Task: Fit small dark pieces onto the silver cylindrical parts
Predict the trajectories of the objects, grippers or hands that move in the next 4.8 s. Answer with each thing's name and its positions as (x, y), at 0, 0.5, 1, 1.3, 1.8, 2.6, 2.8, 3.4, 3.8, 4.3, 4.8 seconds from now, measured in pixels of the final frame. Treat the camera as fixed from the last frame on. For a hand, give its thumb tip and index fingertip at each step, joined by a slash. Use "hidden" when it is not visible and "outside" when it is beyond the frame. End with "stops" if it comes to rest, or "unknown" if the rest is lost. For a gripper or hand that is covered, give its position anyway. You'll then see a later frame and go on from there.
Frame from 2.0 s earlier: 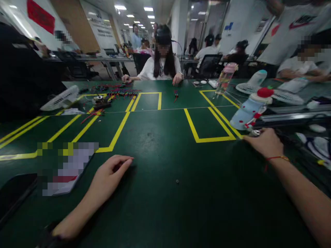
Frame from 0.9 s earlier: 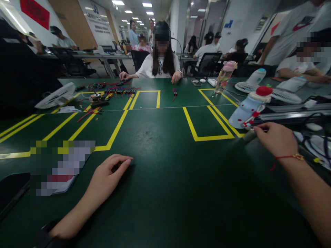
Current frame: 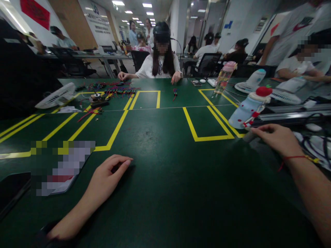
silver cylindrical motor: (250, 136) (187, 164) (179, 174) (184, 170) (233, 133) (252, 136) stops
left hand: (130, 162)/(131, 161) (131, 162)/(133, 161) (177, 174)/(182, 170) (175, 170)/(176, 169) (153, 164)/(154, 159) (128, 160)/(129, 157) stops
right hand: (253, 131)/(258, 132) (193, 170)/(189, 158) (179, 187)/(177, 166) (185, 179)/(180, 165) (225, 137)/(234, 129) (176, 181)/(173, 175) (191, 158)/(189, 155) (260, 129)/(263, 129) (259, 131)/(262, 131) (258, 131)/(261, 131) (255, 132)/(258, 132)

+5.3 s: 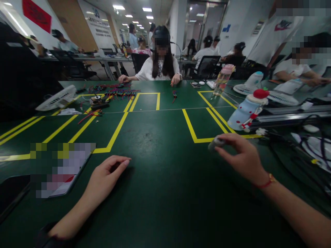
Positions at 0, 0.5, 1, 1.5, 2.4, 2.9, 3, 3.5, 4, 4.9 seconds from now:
silver cylindrical motor: (216, 143) (178, 176) (181, 173) (204, 149) (249, 136) (249, 136) (249, 136) (249, 136) (249, 136) (177, 171)
small dark ring piece: hidden (178, 174) (173, 166) (174, 178) hidden hidden hidden hidden hidden (178, 170)
left hand: (129, 162)/(130, 160) (148, 170)/(152, 165) (170, 167)/(174, 167) (160, 168)/(163, 163) (128, 161)/(129, 159) (129, 161)/(130, 160) (128, 161)/(130, 160) (129, 162)/(130, 161) (129, 162)/(130, 161) (133, 162)/(134, 161)
right hand: (218, 150)/(219, 138) (181, 189)/(178, 164) (182, 184)/(178, 168) (202, 154)/(204, 142) (176, 181)/(173, 179) (249, 129)/(251, 130) (251, 129)/(253, 129) (253, 129)/(256, 130) (253, 130)/(258, 131) (180, 183)/(174, 167)

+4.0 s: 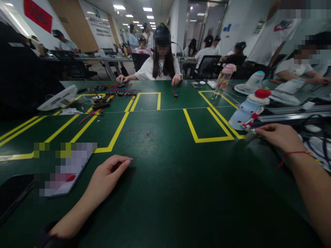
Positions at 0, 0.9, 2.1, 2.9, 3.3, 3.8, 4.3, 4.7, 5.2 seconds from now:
silver cylindrical motor: (250, 136) (179, 171) (183, 169) (250, 135) stops
small dark ring piece: hidden (179, 170) (177, 177) (176, 177) hidden hidden hidden hidden hidden
left hand: (130, 161)/(132, 160) (134, 161)/(136, 161) (177, 178)/(177, 177) (127, 156)/(128, 154) (127, 157)/(128, 155) stops
right hand: (255, 130)/(259, 131) (181, 183)/(176, 167) (183, 180)/(180, 163) (205, 149)/(208, 136) (202, 148)/(201, 145) (256, 129)/(258, 129) (257, 128)/(260, 128) (258, 131)/(257, 128) (248, 136)/(257, 131)

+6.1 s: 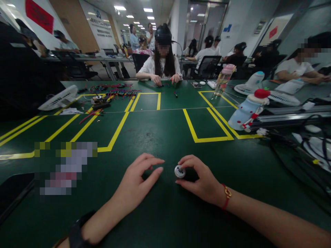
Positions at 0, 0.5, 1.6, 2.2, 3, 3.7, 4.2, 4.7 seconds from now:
silver cylindrical motor: (179, 172) (181, 172) (248, 136) stops
small dark ring piece: (180, 170) (171, 166) (176, 177) hidden hidden hidden hidden hidden
left hand: (160, 168)/(164, 163) (170, 169)/(173, 169) (125, 155)/(127, 153) (127, 156)/(128, 154) stops
right hand: (180, 183)/(182, 169) (182, 182)/(180, 167) (185, 173)/(181, 158) (254, 129)/(257, 129) (251, 130)/(255, 130) (251, 129)/(256, 130) (251, 129)/(258, 131) (248, 135)/(255, 132)

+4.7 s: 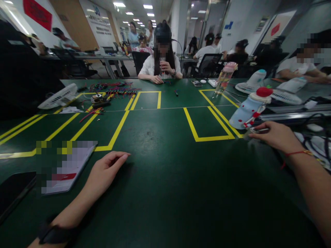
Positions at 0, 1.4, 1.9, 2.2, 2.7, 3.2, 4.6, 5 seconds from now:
silver cylindrical motor: (250, 134) (183, 174) (253, 131) (257, 132) (257, 135) (257, 135) (257, 135) (261, 132)
left hand: (128, 156)/(129, 155) (173, 178)/(176, 177) (132, 158)/(134, 156) (129, 156)/(130, 155) (131, 158)/(132, 157) (132, 159)/(133, 159) stops
right hand: (250, 134)/(257, 131) (183, 187)/(180, 170) (245, 132)/(258, 127) (244, 132)/(265, 124) (187, 164)/(186, 162) (262, 128)/(265, 129) (261, 128)/(267, 128) (252, 130)/(265, 129)

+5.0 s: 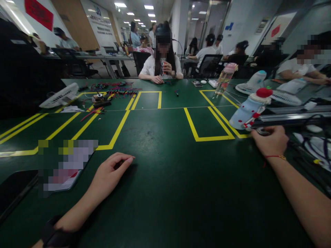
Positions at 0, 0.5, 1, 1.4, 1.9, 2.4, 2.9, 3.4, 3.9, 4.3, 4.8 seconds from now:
silver cylindrical motor: (260, 132) (182, 171) (180, 173) (181, 174) (183, 172) (252, 132) (253, 135) stops
small dark ring piece: hidden hidden (180, 171) (178, 174) (177, 178) (174, 177) hidden hidden hidden hidden hidden
left hand: (133, 159)/(134, 160) (134, 159)/(135, 159) (178, 169)/(183, 169) (182, 172)/(185, 172) (175, 179)/(176, 178) (127, 154)/(127, 152) (126, 156)/(127, 155) (128, 157)/(129, 157) (129, 158)/(130, 158) stops
right hand: (252, 130)/(264, 129) (180, 182)/(180, 169) (178, 188)/(178, 167) (178, 188)/(177, 165) (184, 186)/(179, 169) (245, 132)/(253, 129) (176, 188)/(171, 179) (257, 123)/(258, 125) (258, 128)/(257, 128) (259, 129)/(259, 129) (257, 130)/(261, 130)

